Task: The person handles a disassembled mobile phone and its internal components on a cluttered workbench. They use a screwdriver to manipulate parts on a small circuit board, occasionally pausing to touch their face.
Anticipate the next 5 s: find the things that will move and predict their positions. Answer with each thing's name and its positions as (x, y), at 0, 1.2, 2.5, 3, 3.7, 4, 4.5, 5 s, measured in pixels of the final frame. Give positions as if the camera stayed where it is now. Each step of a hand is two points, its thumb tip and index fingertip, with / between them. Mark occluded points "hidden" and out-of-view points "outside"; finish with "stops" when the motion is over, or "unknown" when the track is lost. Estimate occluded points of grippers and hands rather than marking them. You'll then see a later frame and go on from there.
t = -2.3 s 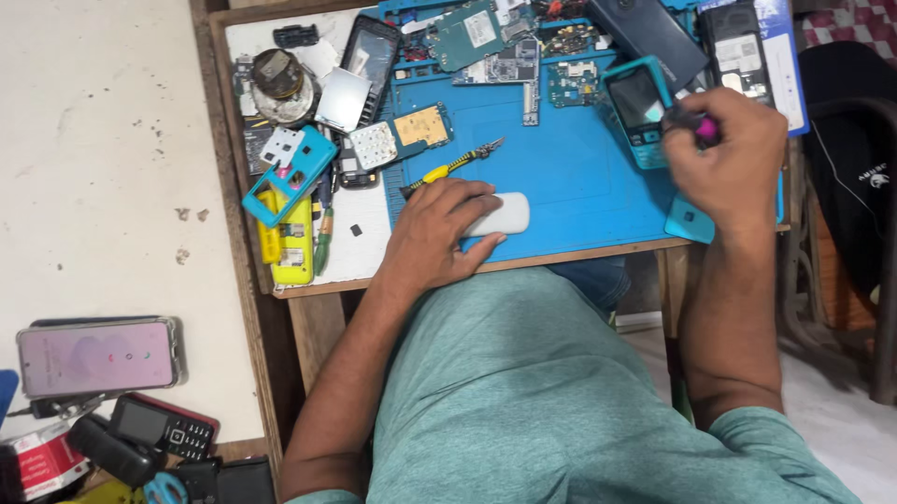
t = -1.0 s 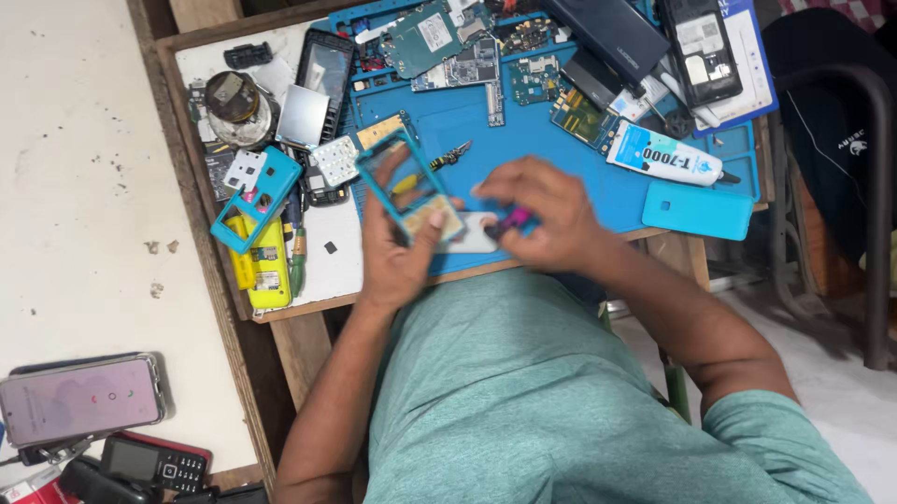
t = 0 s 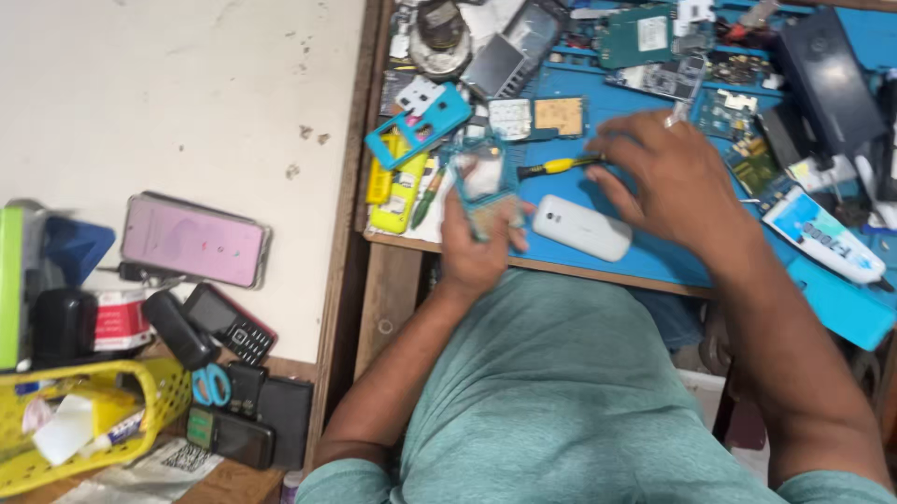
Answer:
teal phone front housing with keypad: (488, 189) (532, 201) (556, 154) (570, 161) (567, 162) (572, 167) (571, 166) (562, 166)
small LCD screen panel: (493, 67) (488, 85) (618, 143) (587, 141) (576, 146) (576, 149) (576, 151) (569, 146)
black phone front housing: (527, 42) (492, 102) (517, 87) stops
left hand: (505, 208)/(479, 165) (532, 230)/(515, 164) (583, 194)/(545, 121) (585, 196)/(558, 125) (582, 193)/(559, 128) (564, 177)/(559, 132) (561, 176)/(567, 141) (554, 174)/(560, 140)
right hand: (592, 180)/(595, 152) (519, 93)/(524, 80) (637, 143)/(661, 120) (610, 123)/(613, 112) (593, 131)/(600, 112) (587, 151)/(592, 116) (597, 150)/(618, 107) (590, 149)/(603, 118)

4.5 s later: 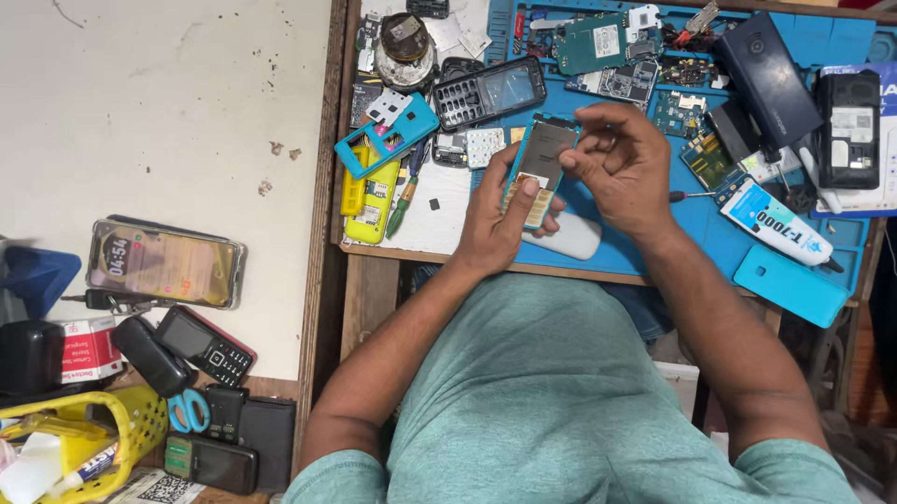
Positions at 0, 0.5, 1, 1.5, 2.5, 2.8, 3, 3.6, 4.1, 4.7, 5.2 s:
teal phone front housing with keypad: (540, 172) (531, 172) (538, 169) (524, 179) (521, 184) (531, 201) (534, 200) (536, 191) (522, 201) (533, 165) (535, 167)
small LCD screen panel: (544, 157) (538, 153) (549, 157) (485, 91) (340, 111) (359, 114) (368, 116) (374, 88) stops
dark blue phone back cover: (767, 78) (767, 78) (767, 78) (767, 78) (767, 78) (767, 78) (767, 78) (767, 78) (767, 78) (748, 72) (755, 79)
black phone front housing: (488, 94) (488, 94) (488, 94) (488, 94) (488, 94) (488, 94) (488, 94) (511, 80) (534, 66) (524, 86) (524, 86)
left hand: (532, 182)/(535, 147) (525, 180)/(528, 146) (535, 180)/(529, 140) (544, 204)/(498, 154) (537, 208)/(509, 152) (550, 209)/(532, 162) (551, 217)/(517, 146) (556, 204)/(543, 163) (547, 207)/(547, 178) (539, 195)/(515, 132) (549, 188)/(529, 127)
right hand: (564, 156)/(582, 114) (557, 155)/(568, 126) (563, 160)/(587, 135) (516, 76)/(514, 70) (394, 126)/(332, 70) (385, 137)/(337, 78) (404, 112)/(360, 82) (459, 124)/(453, 109) (479, 159)/(477, 105) (757, 128)/(801, 101) (757, 130)/(809, 94)

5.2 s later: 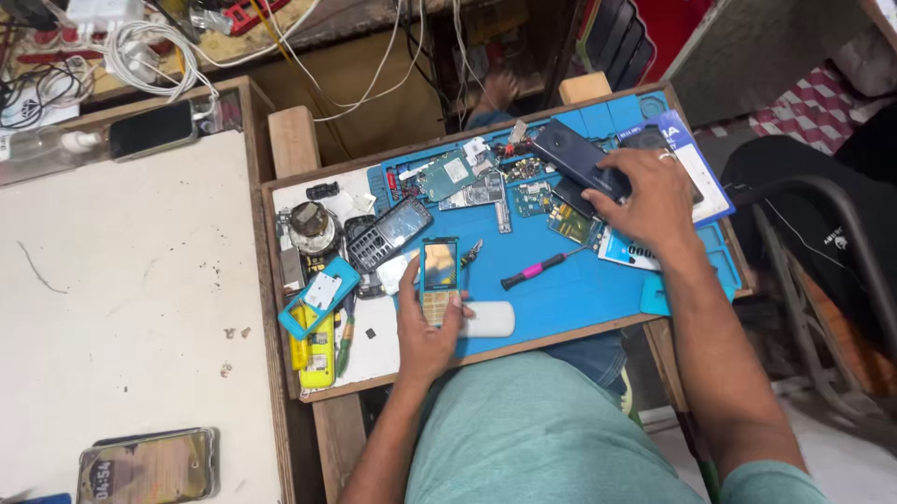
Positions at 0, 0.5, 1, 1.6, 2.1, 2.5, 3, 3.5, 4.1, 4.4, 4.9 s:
teal phone front housing with keypad: (439, 283) (443, 282) (447, 286) (444, 285) (437, 281) (436, 281) (425, 278) (423, 278) (426, 279) (428, 279) (420, 279)
small green circuit board: (533, 199) (533, 199) (536, 206) (522, 227) (488, 282) (485, 285) (479, 291) (473, 294) stops
left hand: (455, 294)/(423, 256) (457, 299)/(425, 259) (459, 302)/(427, 259) (458, 303)/(423, 262) (464, 300)/(412, 263) (462, 302)/(415, 262) (457, 306)/(407, 258) (447, 299)/(406, 260) (432, 291)/(411, 258) (432, 292)/(412, 258) (456, 305)/(403, 260)
right hand: (590, 195)/(606, 162) (548, 225)/(547, 190) (541, 217)/(548, 196) (536, 217)/(525, 204) (508, 276)/(486, 261) (501, 273)/(482, 264) (493, 281)/(474, 276) (490, 281)/(472, 276) (491, 297)/(473, 284) (491, 297)/(473, 284) (489, 325)/(467, 277)

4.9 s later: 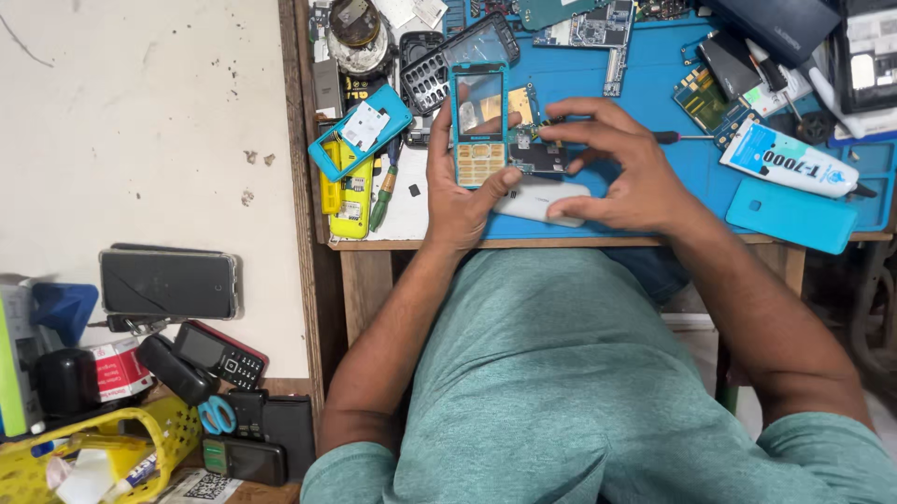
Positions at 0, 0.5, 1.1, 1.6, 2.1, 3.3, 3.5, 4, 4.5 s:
teal phone front housing with keypad: (479, 125) (485, 122) (454, 122) (450, 138) (452, 121) (501, 109) stops
pink and black screwdriver: (662, 137) (662, 137) (662, 137) (662, 137) (662, 137) (662, 137) (662, 137) (611, 132) (586, 129)
white rounded phone: (541, 200) (542, 203) (542, 203) (542, 203) (542, 203) (557, 209) (554, 189) (546, 146) (539, 109)
small green circuit board: (537, 155) (578, 104) (581, 97) (594, 87) (553, 128) (494, 176) (534, 202) (530, 182) (533, 196)
left hand: (520, 171)/(461, 92) (498, 154)/(462, 92) (482, 150)/(436, 95) (466, 159)/(422, 99) (467, 145)/(431, 85) (532, 203)/(499, 121) (555, 236)/(529, 156) (548, 214)/(524, 146) (558, 233)/(539, 167)
right hand: (554, 205)/(545, 136) (592, 127)/(593, 81) (593, 132)/(602, 72) (605, 125)/(620, 63) (573, 152)/(570, 121) (535, 237)/(545, 189) (552, 229)/(547, 188) (555, 174)/(548, 154) (672, 144)/(665, 124)

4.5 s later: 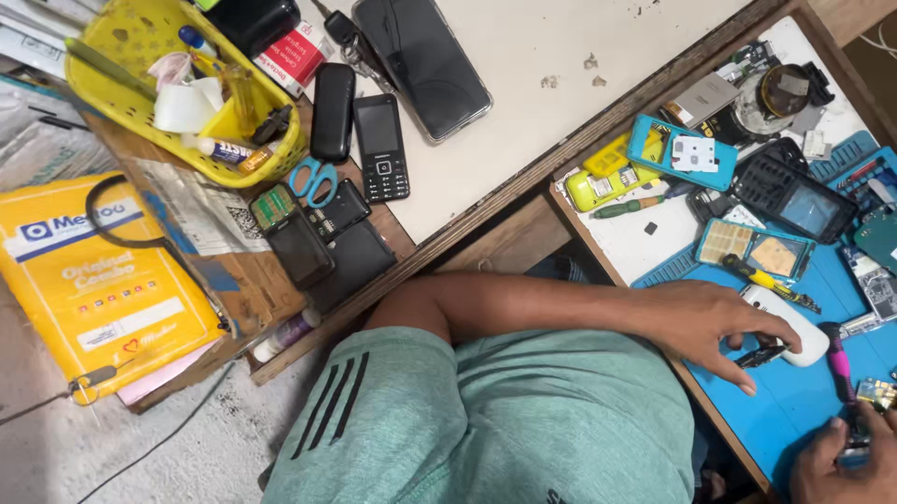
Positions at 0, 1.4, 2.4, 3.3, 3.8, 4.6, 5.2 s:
pink and black screwdriver: (840, 367) (817, 321) outside (875, 407) stops
small green circuit board: (762, 354) (748, 368) (892, 448) (834, 409) (828, 403) (843, 425) (845, 417)
left hand: (745, 396)/(797, 348) (719, 406)/(780, 365) (849, 482)/outside (803, 441)/(875, 407) (799, 432)/(867, 402) (808, 441)/(880, 419) (815, 440)/(881, 412)
right hand: (840, 437)/(860, 424) (782, 383)/(787, 374) outside outside outside outside outside

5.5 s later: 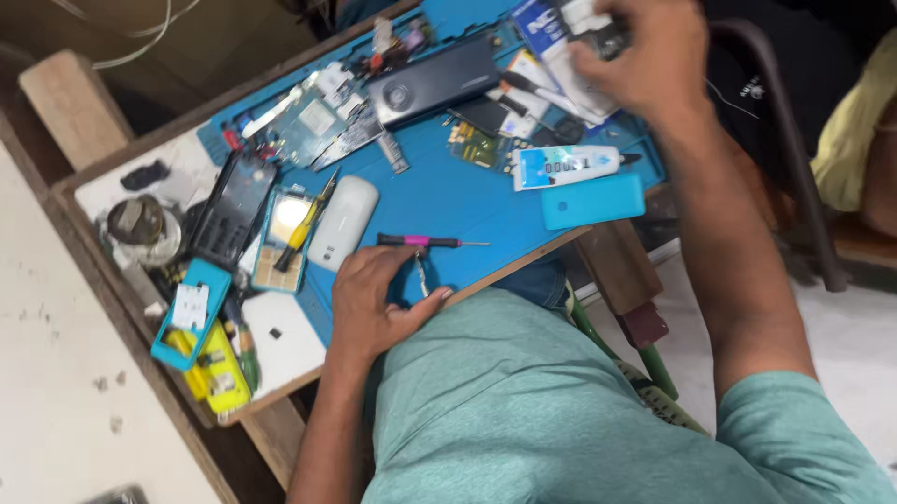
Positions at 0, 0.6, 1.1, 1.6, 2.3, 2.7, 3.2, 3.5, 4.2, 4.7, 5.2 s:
small green circuit board: (421, 276) (409, 265) (411, 264) (412, 264) (413, 260) (396, 270) (398, 263) (401, 266) (401, 265) (388, 259) (390, 261)
black phone with open back: (594, 25) outside (558, 27) (554, 31) (548, 37) (567, 15) (554, 36) stops
small black ribbed screwdriver: (513, 105) (513, 105) (513, 105) (513, 105) (513, 105) (513, 105) (513, 105) (513, 105) (513, 105) (491, 106) (512, 95)
left hand: (443, 291)/(412, 250) (435, 282)/(408, 238) (437, 277)/(414, 235) (436, 281)/(406, 239) (437, 277)/(410, 233) (427, 277)/(394, 240) (428, 276)/(394, 238) (431, 275)/(396, 237) (431, 275)/(398, 238) (423, 273)/(381, 221) (424, 279)/(384, 227)
right hand: (579, 51)/(597, 21) (563, 41)/outside (544, 72)/(564, 21) unknown

